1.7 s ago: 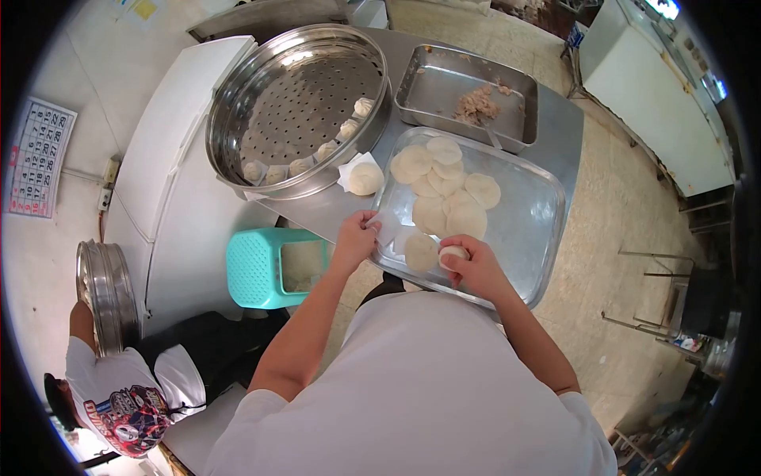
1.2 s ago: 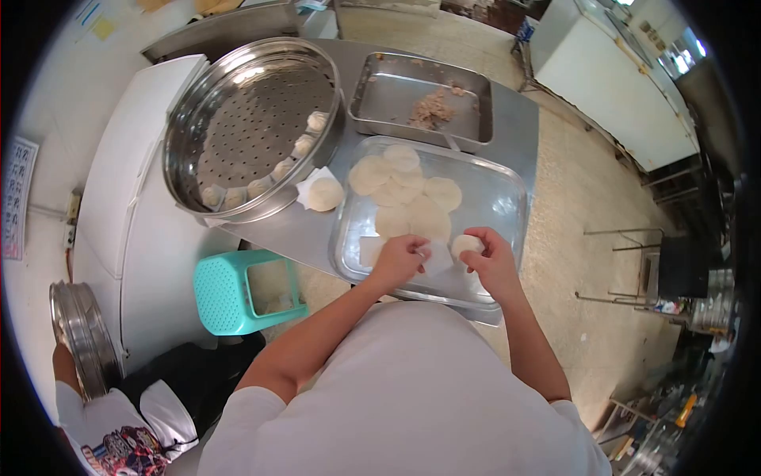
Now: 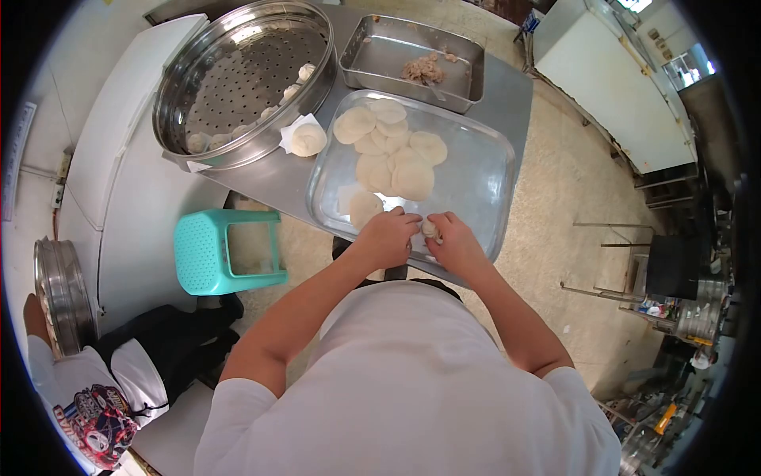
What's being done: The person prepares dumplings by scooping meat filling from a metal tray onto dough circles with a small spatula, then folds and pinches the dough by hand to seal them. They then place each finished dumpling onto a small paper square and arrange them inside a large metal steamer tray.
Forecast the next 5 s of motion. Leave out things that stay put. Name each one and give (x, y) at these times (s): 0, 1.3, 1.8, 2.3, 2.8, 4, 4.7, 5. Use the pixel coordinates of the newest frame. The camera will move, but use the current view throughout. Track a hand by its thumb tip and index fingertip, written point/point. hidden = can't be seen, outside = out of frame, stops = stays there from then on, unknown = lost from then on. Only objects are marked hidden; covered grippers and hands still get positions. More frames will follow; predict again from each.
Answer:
pleated dumpling: (430, 228) (439, 220) (350, 226) (200, 191) (172, 120) (190, 136) (186, 130) (186, 130)
small white paper square: (419, 242) (413, 232) (326, 236) (167, 211) (149, 131) (177, 139) hidden hidden
left hand: (405, 241)/(414, 233) (385, 219)/(391, 225) (289, 217)/(328, 219) (147, 202)/(172, 192) (131, 123)/(152, 118) (145, 255)/(159, 249) (145, 273)/(156, 263) (151, 288)/(156, 275)
right hand: (430, 241)/(431, 221) (437, 231)/(438, 214) (339, 244)/(335, 216) (182, 210)/(169, 193) (158, 125)/(151, 118) (180, 134)/(172, 135) (144, 116)/(140, 114) (117, 185)/(126, 179)

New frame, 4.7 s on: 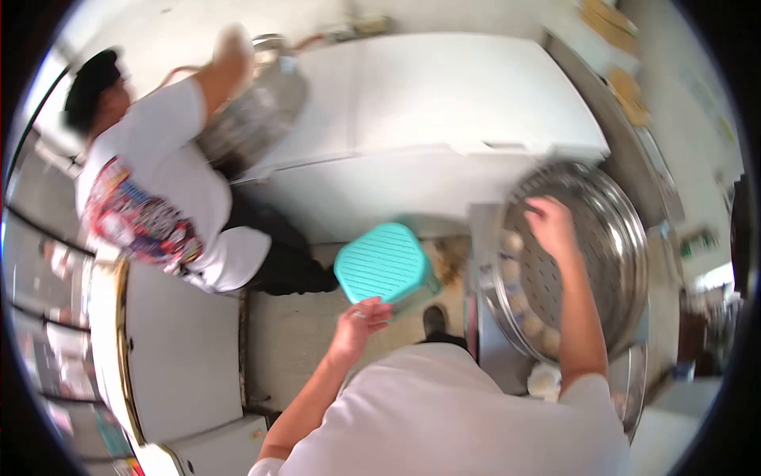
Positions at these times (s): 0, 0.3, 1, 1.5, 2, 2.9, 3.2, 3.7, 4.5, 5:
round dough wrapper: (528, 453) (528, 453) (528, 453) (528, 453) (528, 453) (528, 453) (528, 454) (512, 474) outside outside
left hand: (367, 304)/(379, 300) (354, 315)/(368, 308) (380, 366)/(397, 365) (452, 422)/(461, 422) outside (500, 472)/(501, 464) outside/(500, 471) outside outside outside
right hand: (532, 214)/(531, 202) (467, 265)/(477, 273) (411, 410)/(412, 408) (519, 465)/(518, 464) outside (531, 465)/(542, 460) (529, 466)/(537, 464) outside outside outside

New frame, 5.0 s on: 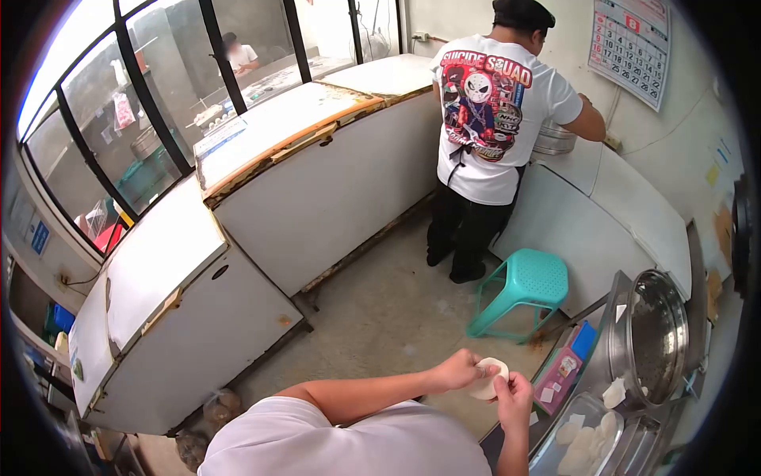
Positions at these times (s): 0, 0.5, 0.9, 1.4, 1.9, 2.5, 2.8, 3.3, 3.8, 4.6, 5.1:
round dough wrapper: (487, 377) (485, 376) (559, 381) (599, 410) (621, 412) (621, 422) (629, 423) (630, 422) (653, 424) (655, 414) (664, 400)
small metal spatula: (612, 473) (612, 473) (612, 473) (612, 473) (614, 469) (618, 469) (620, 461) (624, 457) (634, 445) (635, 451) (626, 448)
left hand: (497, 370)/(493, 375) (483, 380)/(484, 377) (565, 374)/(560, 381) (600, 408)/(594, 410) (622, 414)/(614, 420) (624, 425)/(614, 432) (633, 426)/(620, 436) (635, 423)/(622, 434) (657, 416)/(651, 432) (655, 415)/(652, 420) (663, 403)/(661, 406)
right hand: (498, 375)/(497, 385) (495, 381)/(492, 384) (564, 391)/(562, 388) (602, 418)/(598, 418) (614, 470)/(614, 472) outside (623, 474)/(620, 475) (629, 466)/(627, 468) (631, 446)/(642, 443) (629, 457)/(640, 452) (627, 465)/(625, 461)

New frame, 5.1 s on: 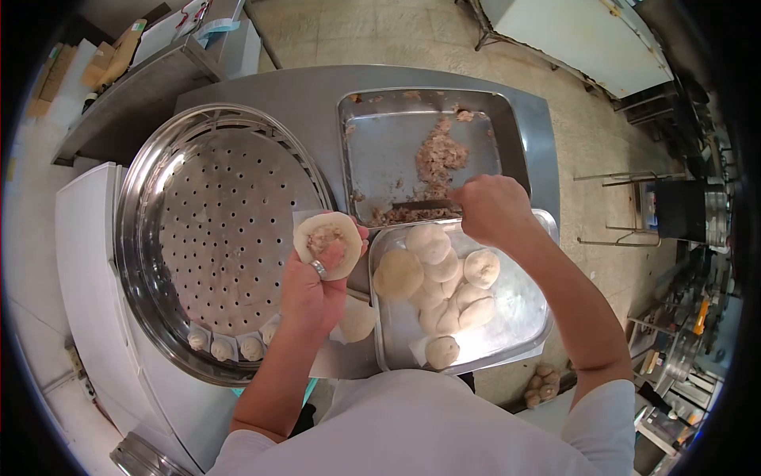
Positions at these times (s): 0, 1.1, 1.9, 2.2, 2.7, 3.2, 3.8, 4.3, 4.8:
round dough wrapper: (328, 245) (364, 247) (372, 288) (383, 294) (440, 292) (427, 208) (430, 206) (405, 205) (428, 236)
small metal spatula: (426, 205) (423, 276) (528, 249) (481, 224) (487, 246) (495, 277) (474, 244) (485, 285) (485, 286)
left hand: (337, 243)/(333, 217) (342, 229)/(365, 217) (347, 269)/(373, 256) (387, 294)/(397, 269) (439, 286)/(453, 271) (413, 186)/(438, 177) (416, 186)/(440, 177) (372, 182)/(412, 178) (387, 198)/(440, 207)
right hand: (477, 209)/(464, 207) (471, 315)/(458, 294) (558, 289)/(551, 261) (494, 235)/(486, 224) (496, 248)/(491, 238) (496, 324)/(500, 296) (483, 304)/(489, 264) (488, 322)/(476, 295) (517, 318)/(507, 295)

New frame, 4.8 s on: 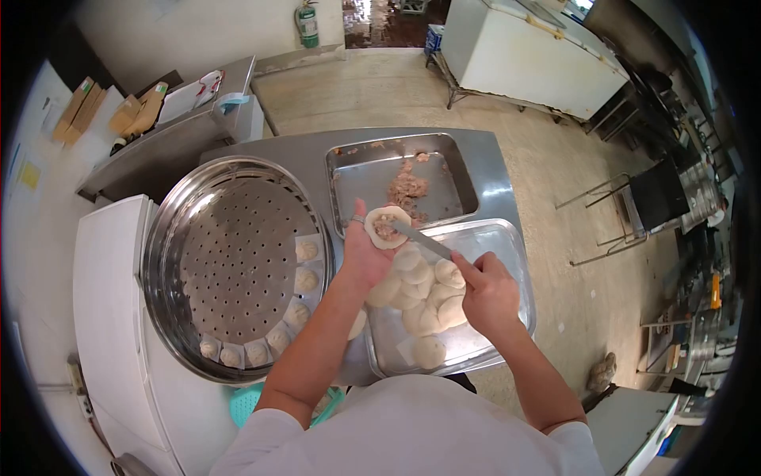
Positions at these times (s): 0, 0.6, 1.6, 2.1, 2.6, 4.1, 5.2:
round dough wrapper: (388, 227) (369, 248) (552, 389) (563, 456) (565, 465) (509, 367) (501, 328)
small metal spatula: (423, 240) (430, 213) hidden hidden hidden (465, 206) (465, 206)
left hand: (356, 203)/(393, 206) (383, 248)/(378, 229) (557, 400)/(557, 386) (563, 461)/(565, 454) (567, 468)/(567, 463) (518, 373)/(519, 359) (509, 325)/(506, 317)
right hand: (468, 278)/(451, 256) (451, 229)/(452, 223) (540, 403)/(527, 404) (557, 465)/(552, 458) (560, 473)/(557, 466) (523, 381)/(514, 384) (520, 329)/(513, 326)

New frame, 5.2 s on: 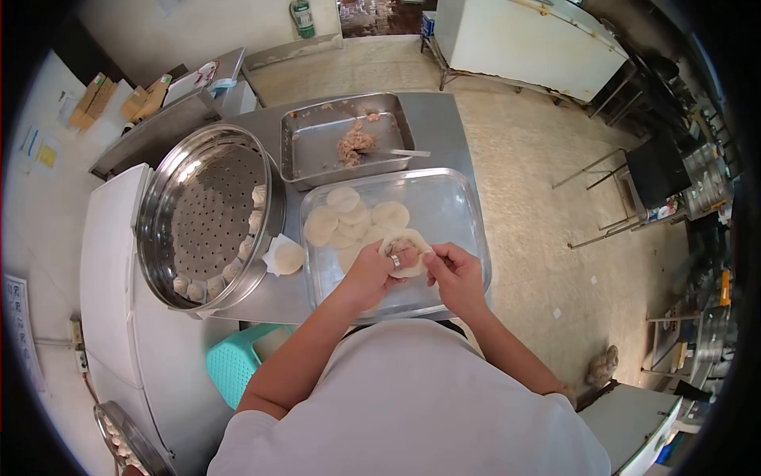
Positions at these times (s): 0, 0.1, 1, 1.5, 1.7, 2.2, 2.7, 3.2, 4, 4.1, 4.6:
round dough wrapper: (405, 253) (405, 247) (412, 249) (407, 257) (404, 264) (402, 259) (399, 250) (405, 254) (389, 242) (391, 243) (385, 238)
left hand: (412, 248)/(416, 244) (410, 238)/(417, 235) (421, 246)/(424, 249) (416, 262)/(418, 262) (409, 272)/(414, 272) (404, 265)/(410, 264) (403, 249)/(410, 244) (409, 261)/(414, 262) (370, 216)/(387, 229) (373, 218)/(386, 226) (368, 209)/(385, 225)
right hand: (427, 255)/(423, 254) (428, 249)/(424, 252) (436, 246)/(437, 248) (427, 254)/(429, 255) (424, 260)/(426, 261) (424, 256)/(425, 255) (417, 250)/(420, 244) (417, 255)/(416, 249) (400, 243)/(400, 240) (398, 245)/(400, 240) (395, 240)/(396, 236)

